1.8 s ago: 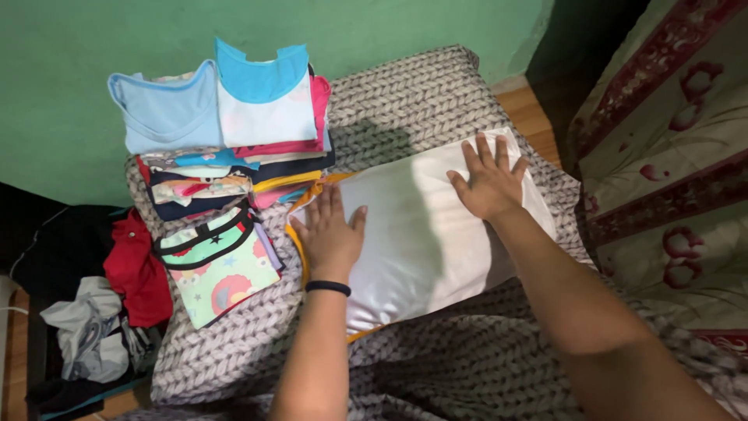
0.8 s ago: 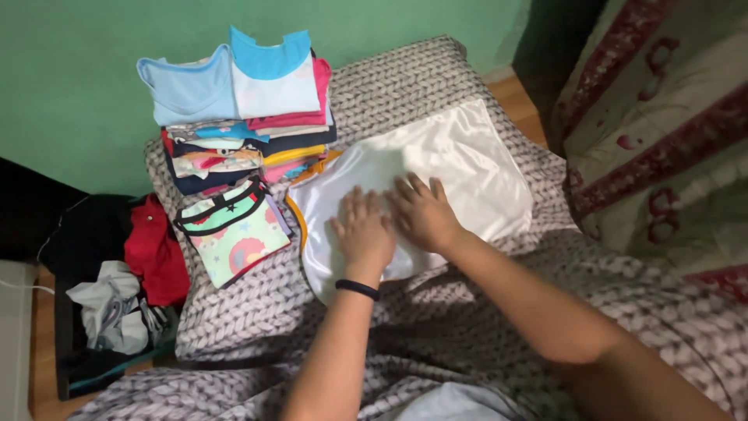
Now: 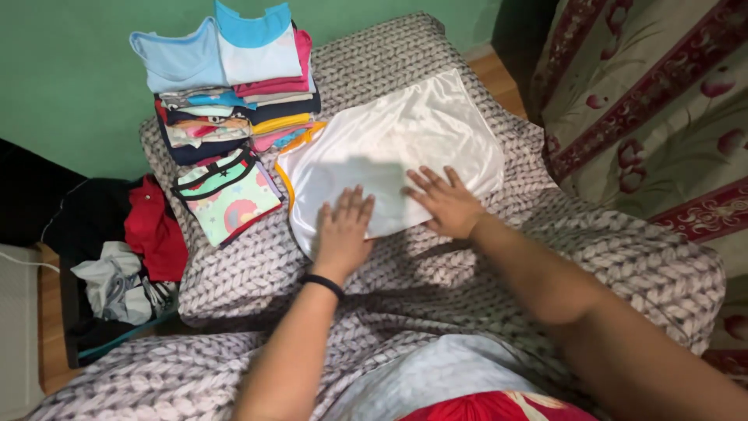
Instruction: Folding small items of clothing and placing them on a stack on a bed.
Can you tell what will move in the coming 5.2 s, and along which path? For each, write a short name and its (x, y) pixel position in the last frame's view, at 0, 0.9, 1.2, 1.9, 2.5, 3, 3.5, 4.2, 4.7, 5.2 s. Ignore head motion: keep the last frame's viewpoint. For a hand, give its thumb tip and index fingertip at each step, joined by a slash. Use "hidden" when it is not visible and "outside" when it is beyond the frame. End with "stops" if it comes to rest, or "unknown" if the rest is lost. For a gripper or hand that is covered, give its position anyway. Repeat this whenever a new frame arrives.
white tank top with orange trim: (395, 164) (389, 155) (389, 151) (388, 144) (394, 146) (391, 146) (393, 148) (390, 151) (392, 164) (400, 165)
left hand: (372, 243)/(370, 196) (301, 228)/(297, 221) (296, 202)/(295, 213) (329, 197)/(313, 177) (404, 189)/(394, 164) (404, 191)/(393, 166) (404, 191)/(391, 165) (348, 205)/(321, 185) (347, 213)/(322, 197) (367, 174)/(348, 149)
right hand: (429, 225)/(405, 188) (508, 151)/(508, 142) (490, 106)/(486, 128) (460, 129)/(464, 114) (410, 186)/(402, 157) (412, 175)/(408, 149) (447, 150)/(452, 121) (444, 151)/(451, 121) (459, 148)/(458, 133) (423, 156)/(419, 132)

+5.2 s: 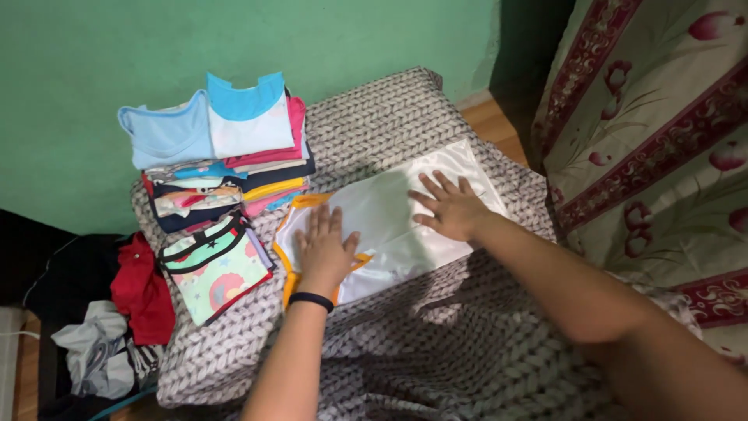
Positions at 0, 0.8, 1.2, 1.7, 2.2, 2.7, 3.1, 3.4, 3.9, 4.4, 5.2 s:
white tank top with orange trim: (392, 228) (396, 233) (395, 231) (391, 238) (391, 241) (391, 241) (396, 240) (395, 240) (386, 243) (390, 240) (370, 249)
left hand: (358, 237)/(340, 210) (311, 220)/(309, 194) (300, 204)/(296, 200) (292, 244)/(293, 231) (311, 277)/(302, 269) (393, 243)/(383, 216) (396, 244)/(384, 218) (396, 245)/(384, 219) (352, 253)/(319, 235) (340, 247)/(311, 228) (443, 266)/(441, 250)
right hand: (415, 221)/(411, 194) (451, 166)/(443, 151) (464, 166)/(463, 153) (472, 187)/(476, 172) (479, 216)/(478, 200) (397, 251)/(389, 220) (411, 235)/(409, 204) (439, 207)/(449, 179) (437, 209)/(446, 180) (468, 201)/(483, 182) (430, 198)/(436, 191)

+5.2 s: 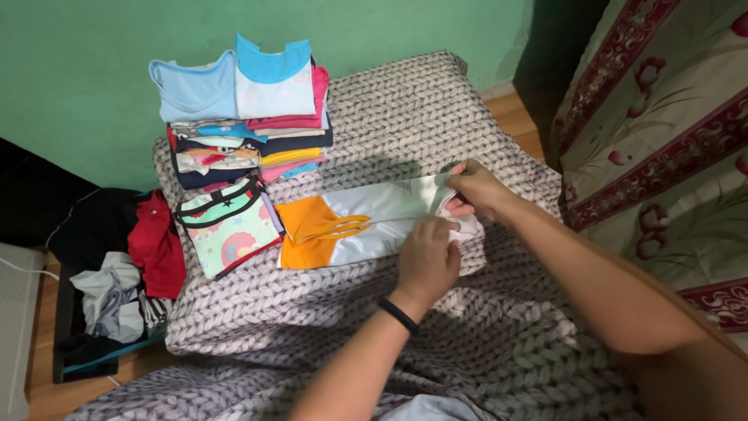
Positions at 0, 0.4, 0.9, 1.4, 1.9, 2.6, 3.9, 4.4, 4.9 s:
left hand: (455, 244)/(455, 228) (471, 260)/(474, 229) (459, 265)/(452, 223) (468, 255)/(469, 238) (410, 252)/(423, 250) (452, 290)/(438, 232) (362, 233)/(336, 214) (399, 231)/(383, 202) (398, 227)/(370, 201)
right hand: (447, 180)/(453, 174) (443, 173)/(441, 170) (458, 204)/(450, 200) (463, 203)/(453, 205) (443, 210)/(446, 206) (434, 213)/(438, 195) (400, 199)/(406, 196) (397, 205)/(403, 177) (392, 222)/(385, 193)

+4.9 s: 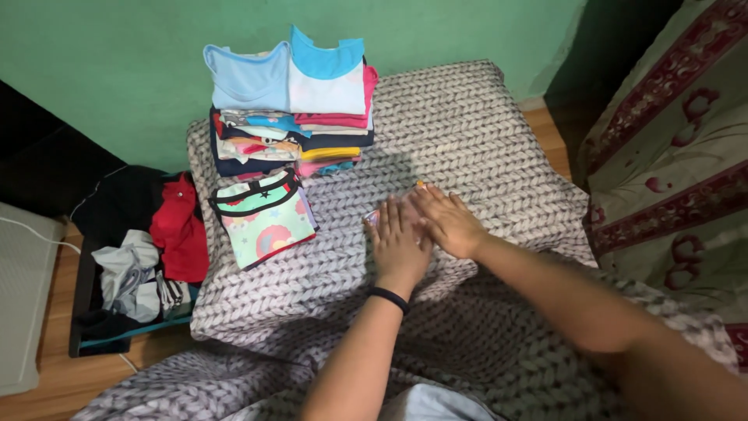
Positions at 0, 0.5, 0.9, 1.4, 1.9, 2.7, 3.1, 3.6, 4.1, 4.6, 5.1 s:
white tank top with orange trim: (408, 215) (409, 223) (406, 237) (407, 216) (354, 229) (278, 215) (260, 190) (252, 189) (257, 180) (258, 180) (264, 184)
left hand: (426, 228)/(400, 199) (420, 240)/(402, 206) (409, 258)/(391, 221) (380, 205)/(406, 222) (339, 223)/(358, 217) (273, 221)/(241, 202) (259, 206)/(226, 182) (269, 205)/(228, 182) (278, 192)/(260, 172) (284, 191)/(255, 174) (208, 237)/(196, 237)
right hand: (421, 221)/(415, 192) (422, 223)/(422, 195) (426, 236)/(442, 222) (432, 228)/(432, 213) (367, 303)/(360, 277) (335, 211)/(336, 195) (325, 203)/(326, 174) (315, 205)/(315, 176) (282, 199)/(275, 173) (294, 197)/(280, 172) (197, 253)/(176, 229)

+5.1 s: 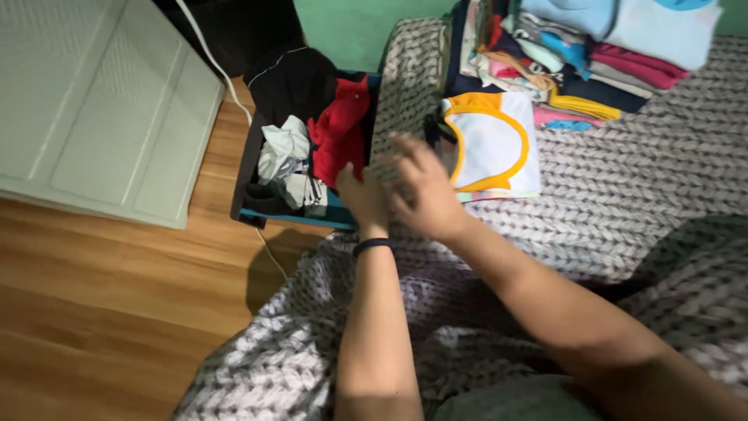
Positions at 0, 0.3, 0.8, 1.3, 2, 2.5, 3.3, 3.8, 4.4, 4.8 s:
black-and-white checker-patterned garment: (305, 192) (305, 192) (305, 192) (308, 196) (331, 166) (317, 117) (447, 144) outside outside outside
left hand: (365, 168)/(349, 163) (343, 186)/(346, 186) (347, 193)/(331, 193) (345, 198)/(332, 198) (304, 139)/(306, 139) (267, 69)/(276, 57) outside outside (663, 157)/(648, 168) (668, 163)/(640, 179)
right hand: (390, 190)/(383, 158) (369, 197)/(357, 166) (368, 188)/(362, 175) (369, 188)/(365, 177) (374, 187)/(370, 179) (370, 187)/(368, 177) (503, 141)/(496, 115) outside outside outside

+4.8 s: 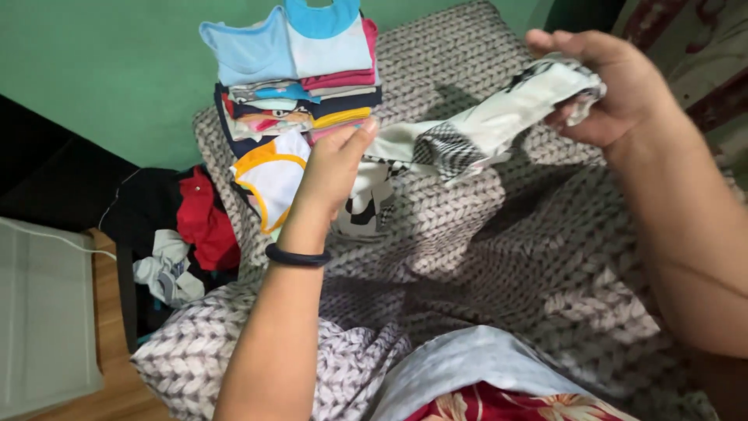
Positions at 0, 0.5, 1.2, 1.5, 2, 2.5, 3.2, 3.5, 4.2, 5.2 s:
black-and-white checker-patterned garment: (456, 143) (438, 151) (420, 150) (413, 154) (404, 177) (404, 173) (398, 171) stops
left hand: (372, 130)/(377, 146) (433, 158)/(431, 155) (384, 129)/(398, 127) (390, 140)/(373, 127) (384, 143)/(387, 128) (392, 152)/(378, 129) (394, 156)/(388, 139) (396, 140)/(397, 130) (407, 152)/(411, 138) (390, 157)/(391, 144)
right hand: (564, 41)/(541, 43) (469, 87)/(452, 90) (458, 97)/(450, 105) (465, 86)/(458, 99) (423, 120)/(423, 100) (415, 128)/(415, 127) (414, 139)/(409, 136) (424, 147)/(429, 121) (420, 155)/(423, 131) (413, 169)/(407, 150)

